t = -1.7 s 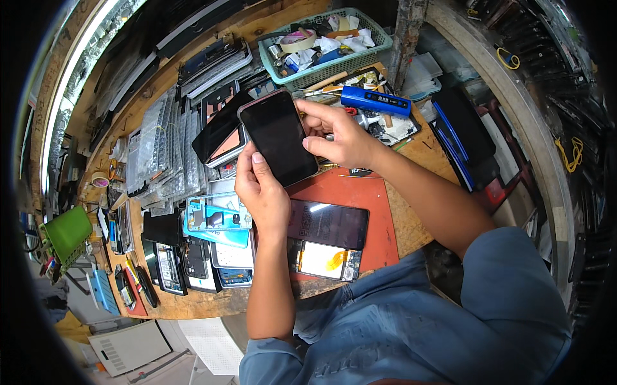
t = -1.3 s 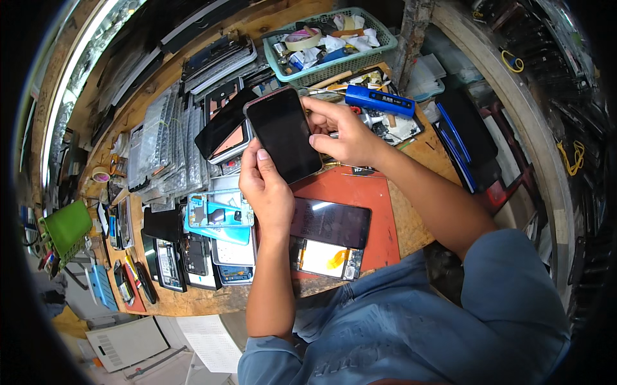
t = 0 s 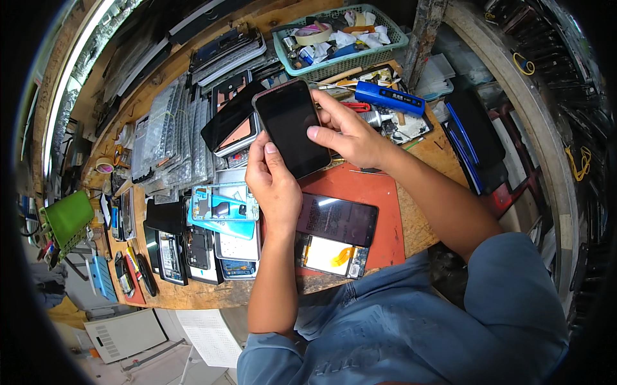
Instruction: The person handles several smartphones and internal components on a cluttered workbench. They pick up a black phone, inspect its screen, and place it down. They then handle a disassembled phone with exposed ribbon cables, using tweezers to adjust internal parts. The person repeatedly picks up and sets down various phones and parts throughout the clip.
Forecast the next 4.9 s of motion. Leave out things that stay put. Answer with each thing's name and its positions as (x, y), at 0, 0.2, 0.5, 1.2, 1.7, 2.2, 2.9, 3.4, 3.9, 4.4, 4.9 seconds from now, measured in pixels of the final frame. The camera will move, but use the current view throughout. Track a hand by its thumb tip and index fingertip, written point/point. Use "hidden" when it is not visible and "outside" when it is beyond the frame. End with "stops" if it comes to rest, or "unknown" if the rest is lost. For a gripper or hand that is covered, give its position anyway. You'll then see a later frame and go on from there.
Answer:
right hand: (310, 139)/(304, 94) (314, 144)/(305, 95) (312, 142)/(302, 95) (314, 127)/(309, 114) (336, 83)/(331, 90) (318, 131)/(307, 117) (320, 136)/(308, 121) (312, 137)/(312, 121) (314, 138)/(312, 120) (323, 142)/(308, 117) (319, 113)/(309, 114)

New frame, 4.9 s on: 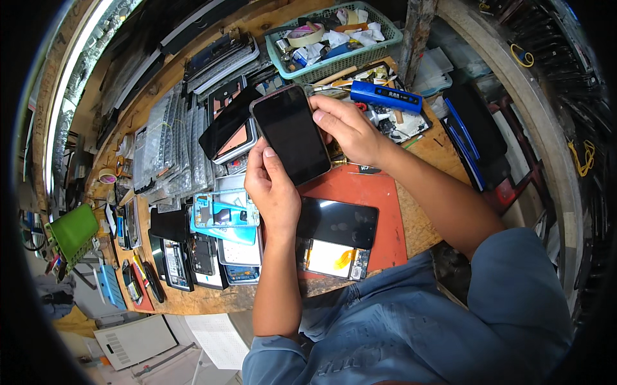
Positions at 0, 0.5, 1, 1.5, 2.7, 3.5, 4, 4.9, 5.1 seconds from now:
black smartphone in a case: (291, 135) (292, 135) (289, 136) (289, 137) (288, 138) (284, 135) (284, 134) (312, 138) (296, 133)
left hand: (267, 149)/(272, 134) (277, 147)/(276, 134) (264, 147)/(272, 133) (264, 148)/(272, 134) (261, 150)/(267, 138) (260, 149)/(269, 135) (259, 145)/(267, 136) (284, 143)/(289, 133) (270, 143)/(279, 131)
right hand: (314, 116)/(304, 117) (314, 116)/(310, 117) (314, 125)/(300, 121) (312, 133)/(297, 119) (315, 133)/(302, 123) (313, 162)/(295, 96) (307, 129)/(297, 105) (319, 104)/(317, 95) (311, 140)/(298, 107)

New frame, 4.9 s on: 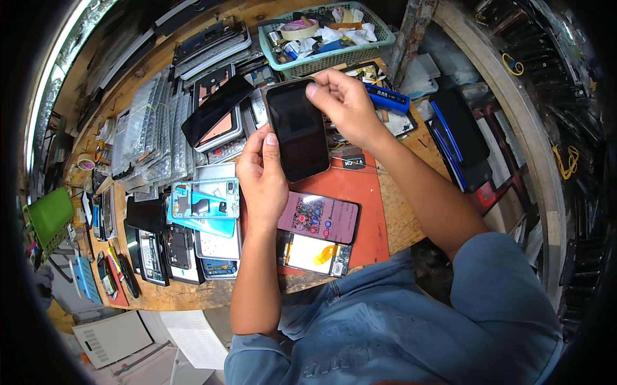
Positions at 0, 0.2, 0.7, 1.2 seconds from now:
black smartphone in a case: (298, 130) (282, 124) (284, 124) (267, 122)
left hand: (269, 134)/(274, 124) (255, 132)/(264, 122) (257, 133)/(263, 120) (239, 132)/(249, 123)
right hand: (307, 97)/(306, 87) (297, 132)/(286, 98) (292, 129)/(287, 97) (294, 155)/(281, 106)

